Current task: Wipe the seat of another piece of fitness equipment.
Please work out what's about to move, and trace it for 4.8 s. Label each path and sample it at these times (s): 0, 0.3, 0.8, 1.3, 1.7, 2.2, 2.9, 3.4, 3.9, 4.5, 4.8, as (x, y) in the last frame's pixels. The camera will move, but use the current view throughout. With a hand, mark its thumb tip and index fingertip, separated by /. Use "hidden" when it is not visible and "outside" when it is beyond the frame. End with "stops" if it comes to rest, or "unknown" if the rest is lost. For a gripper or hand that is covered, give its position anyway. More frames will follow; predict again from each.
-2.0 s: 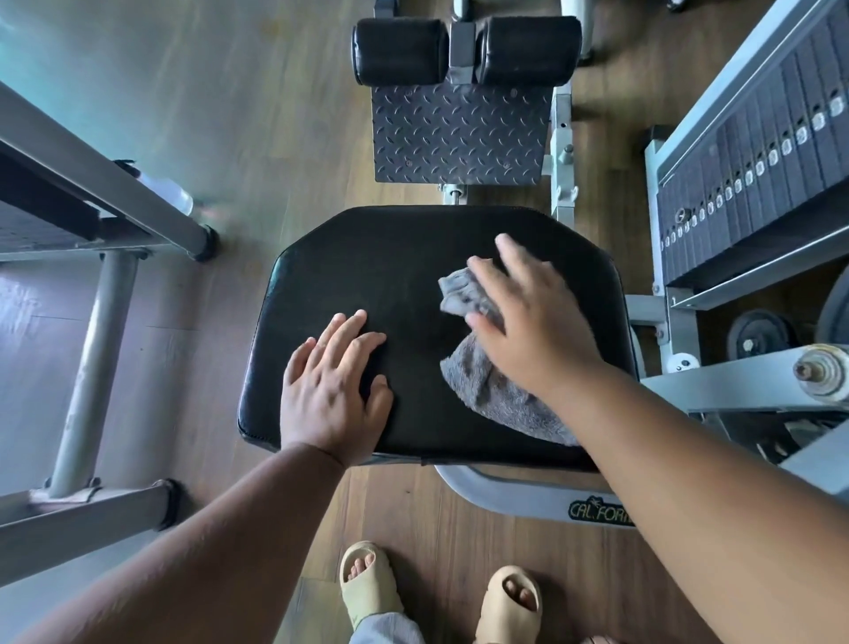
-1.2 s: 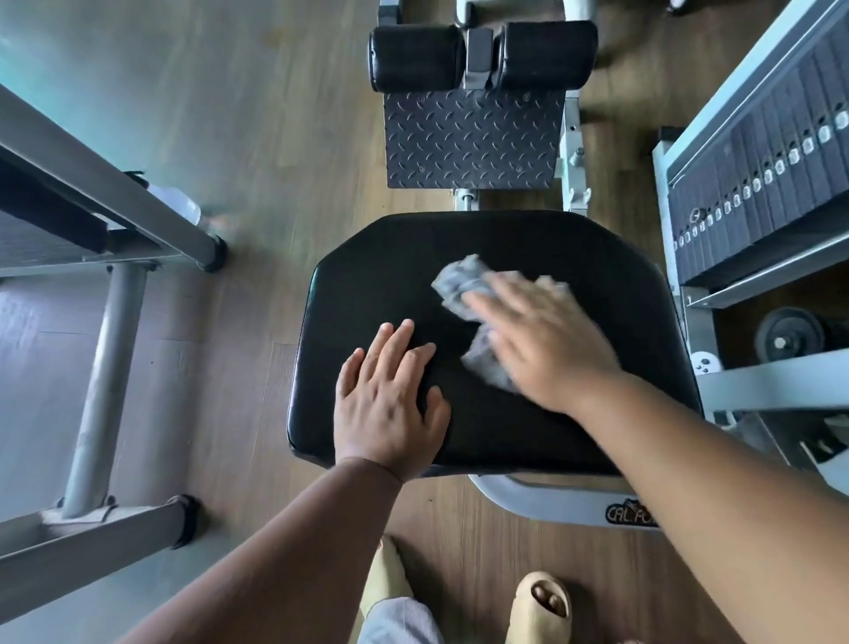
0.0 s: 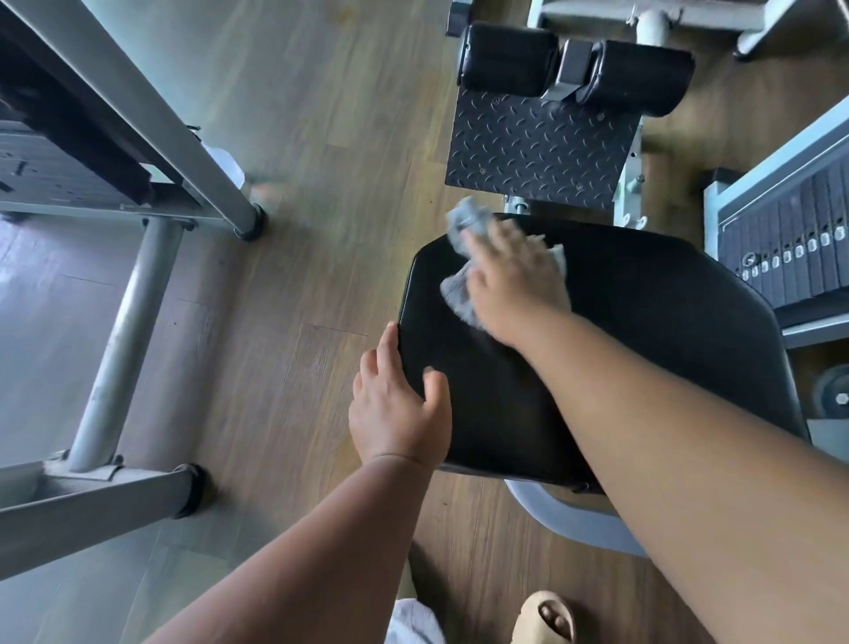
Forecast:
gray cleaning cloth: (484, 266) (505, 272) (561, 362) (603, 348) (599, 343) (589, 367) (564, 457) (591, 463) (409, 411) (595, 393) (521, 279)
left hand: (429, 368)/(393, 321) (428, 371)/(393, 322) (417, 380)/(393, 324) (423, 377)/(395, 323) (422, 375)/(421, 326) (439, 384)/(454, 344) (432, 387)/(452, 352) (428, 388)/(454, 360) (382, 424)/(380, 379) (627, 408)/(615, 347) (526, 281)/(529, 253)
right hand: (474, 281)/(462, 249) (509, 273)/(492, 242) (586, 380)/(557, 344) (612, 359)/(589, 317) (610, 351)/(590, 309) (607, 376)/(588, 339) (556, 482)/(563, 439) (607, 485)/(617, 449) (410, 422)/(385, 380) (657, 403)/(633, 370) (651, 401)/(642, 364)

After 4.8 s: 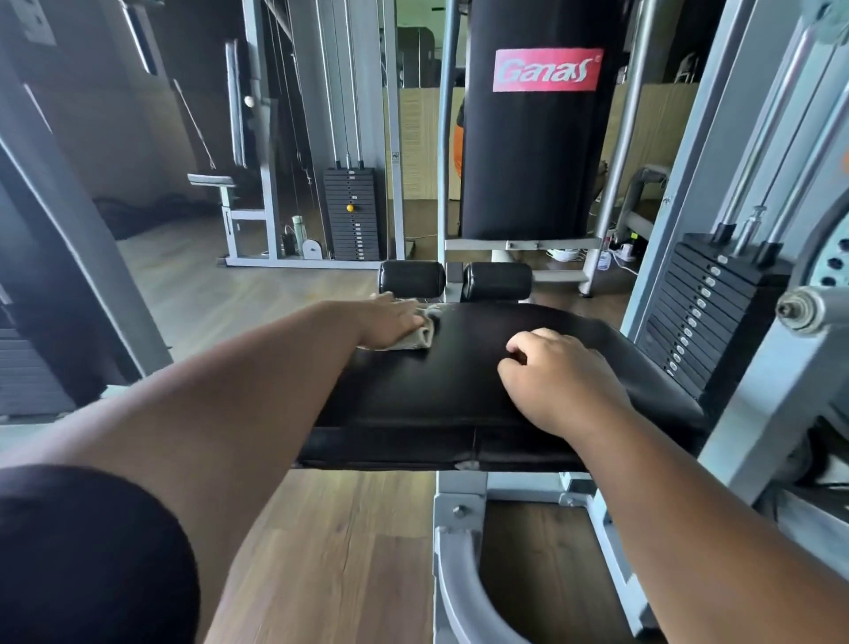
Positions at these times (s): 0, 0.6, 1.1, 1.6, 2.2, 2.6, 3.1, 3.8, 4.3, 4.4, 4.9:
gray cleaning cloth: (411, 332) (488, 347) (342, 355) (330, 420) (336, 416) (445, 412) (468, 386) (432, 376) (477, 338) (460, 329) (443, 331)
left hand: (410, 322)/(415, 316) (480, 326)/(480, 322) (338, 348)/(329, 350) (361, 444)/(311, 373) (355, 465)/(345, 367) (481, 461)/(464, 359) (502, 370)/(470, 349) (368, 358)/(370, 351) (358, 360)/(351, 327) (357, 360)/(348, 323) (359, 369)/(354, 343)
right hand: (514, 353)/(508, 345) (519, 352)/(521, 361) (513, 355)/(514, 347) (511, 353)/(513, 352) (508, 353)/(509, 346) (510, 352)/(510, 350) (537, 333)/(516, 341) (402, 361)/(426, 336) (466, 329)/(479, 316) (436, 328)/(444, 313) (433, 320)/(441, 305)

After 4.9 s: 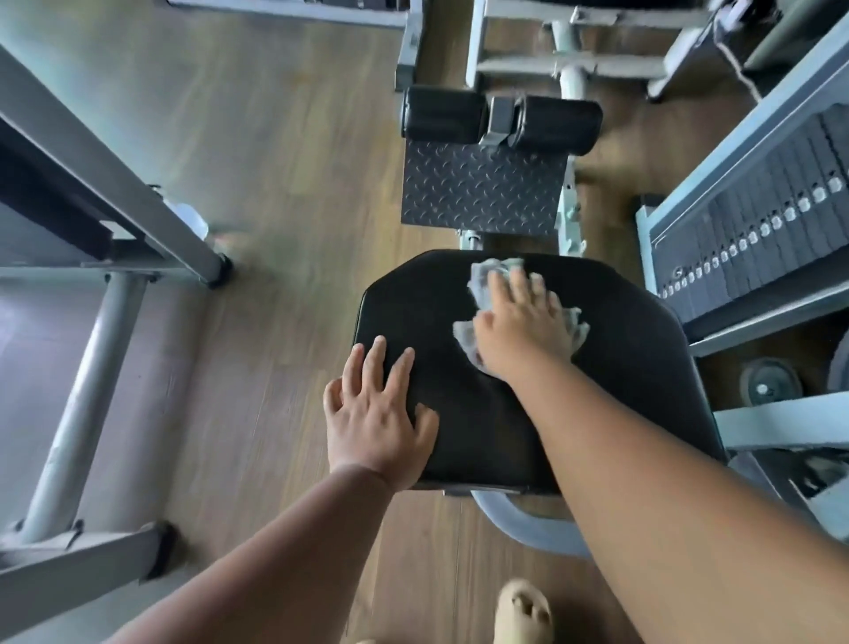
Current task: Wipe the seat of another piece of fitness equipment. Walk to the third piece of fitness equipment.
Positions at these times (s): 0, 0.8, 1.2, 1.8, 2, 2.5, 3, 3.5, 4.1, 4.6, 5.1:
gray cleaning cloth: (497, 316) (429, 367) (456, 427) hidden hidden hidden hidden hidden hidden hidden hidden
left hand: (422, 406)/(408, 351) (420, 412)/(394, 362) (429, 415)/(399, 357) unknown
right hand: (489, 310)/(497, 272) (435, 375)/(402, 344) (466, 422)/(446, 410) unknown

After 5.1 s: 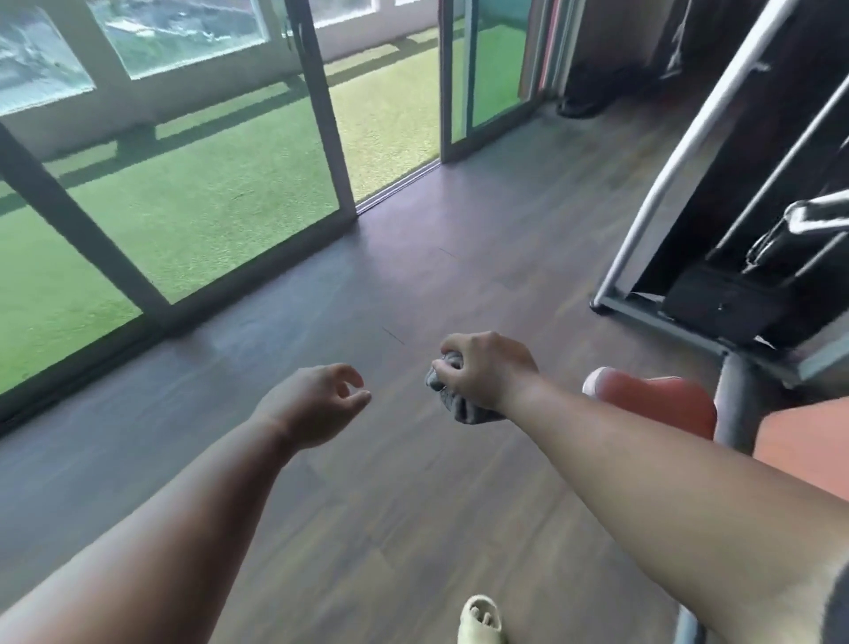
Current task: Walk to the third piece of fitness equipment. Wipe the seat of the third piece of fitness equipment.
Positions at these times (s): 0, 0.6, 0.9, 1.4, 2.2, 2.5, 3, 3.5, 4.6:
gray cleaning cloth: (458, 396) (556, 343) (599, 388) (624, 406) (671, 461) (682, 459) (659, 457) (644, 429) (647, 437)
left hand: (374, 384)/(367, 385) (519, 286)/(517, 288) (598, 325)/(598, 330) (637, 353)/(638, 358) (636, 395)/(645, 388) (635, 393)/(648, 389) stops
right hand: (440, 355)/(446, 351) (565, 312)/(572, 325) (617, 358)/(624, 366) (653, 391)/(654, 405) (670, 457)/(685, 463) (686, 451)/(703, 453) (668, 441)/(681, 442) (654, 421)/(668, 416) (665, 424)/(677, 418)

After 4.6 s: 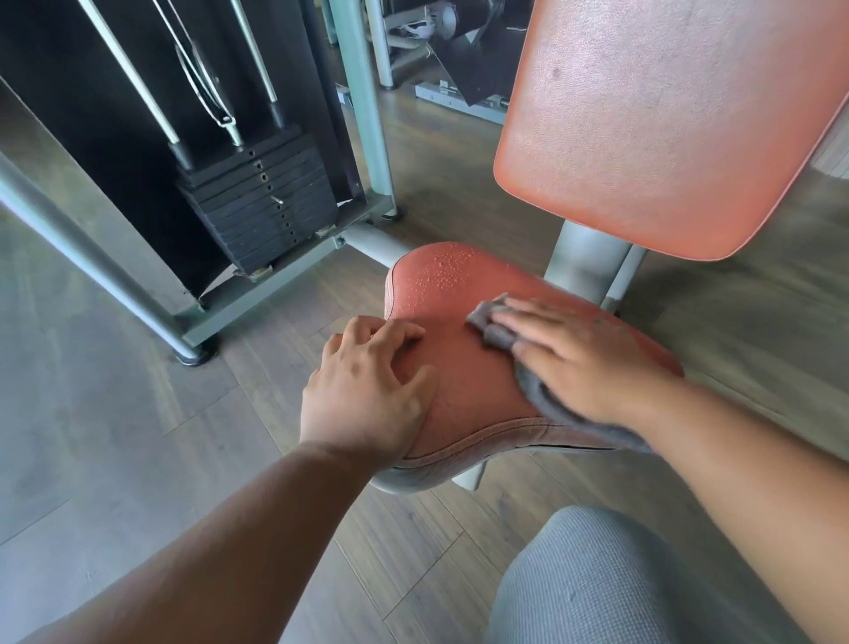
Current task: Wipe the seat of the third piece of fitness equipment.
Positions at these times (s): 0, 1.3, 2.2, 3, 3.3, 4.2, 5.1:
gray cleaning cloth: (528, 372) (432, 305) (416, 292) (524, 369) (455, 401) (484, 407) (418, 392)
left hand: (422, 363)/(424, 327) (435, 364)/(427, 325) (419, 364)/(417, 326) (404, 362)/(401, 314) (404, 341)/(404, 309) (509, 478)/(483, 369) (442, 357)/(386, 323)
right hand: (513, 324)/(490, 298) (419, 288)/(396, 275) (416, 273)/(392, 266) (517, 335)/(482, 305) (428, 326)/(413, 289) (580, 343)/(542, 313) (573, 343)/(542, 307)

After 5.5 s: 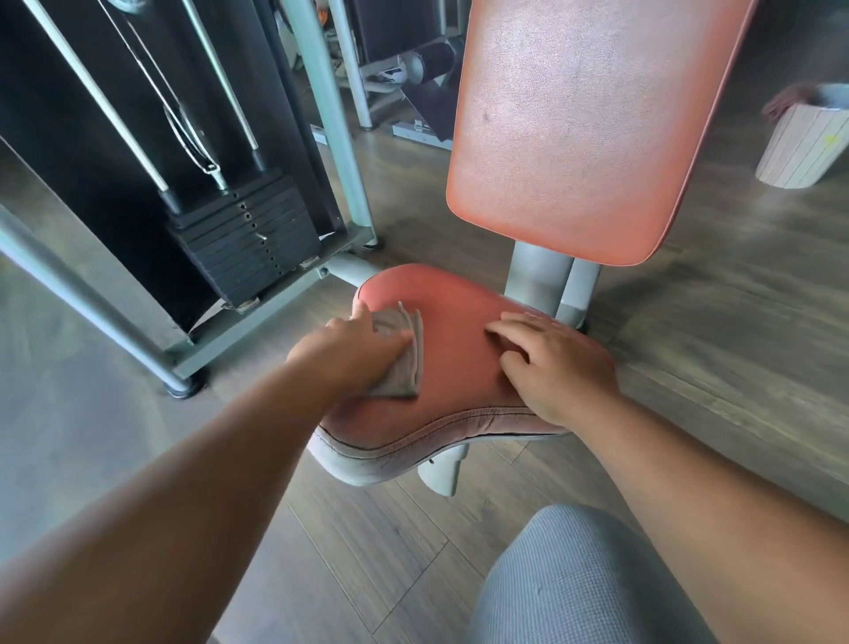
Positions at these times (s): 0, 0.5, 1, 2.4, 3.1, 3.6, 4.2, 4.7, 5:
gray cleaning cloth: (395, 352) (438, 335) (459, 321) (466, 381) (437, 398) (444, 403) (521, 390) (540, 369) (463, 362)
left hand: (405, 325)/(360, 305) (459, 317)/(446, 283) (480, 313)/(477, 284) (493, 379)/(476, 327) (445, 396)/(437, 335) (457, 425)/(457, 351) (532, 322)/(530, 293) (418, 358)/(393, 319) (412, 360)/(390, 321)
right hand: (512, 344)/(488, 318) (508, 341)/(490, 315) (516, 346)/(503, 318) (519, 342)/(503, 323) (519, 343)/(501, 319) (519, 346)/(499, 323) (551, 322)/(542, 307) (522, 331)/(516, 307) (445, 338)/(436, 305)

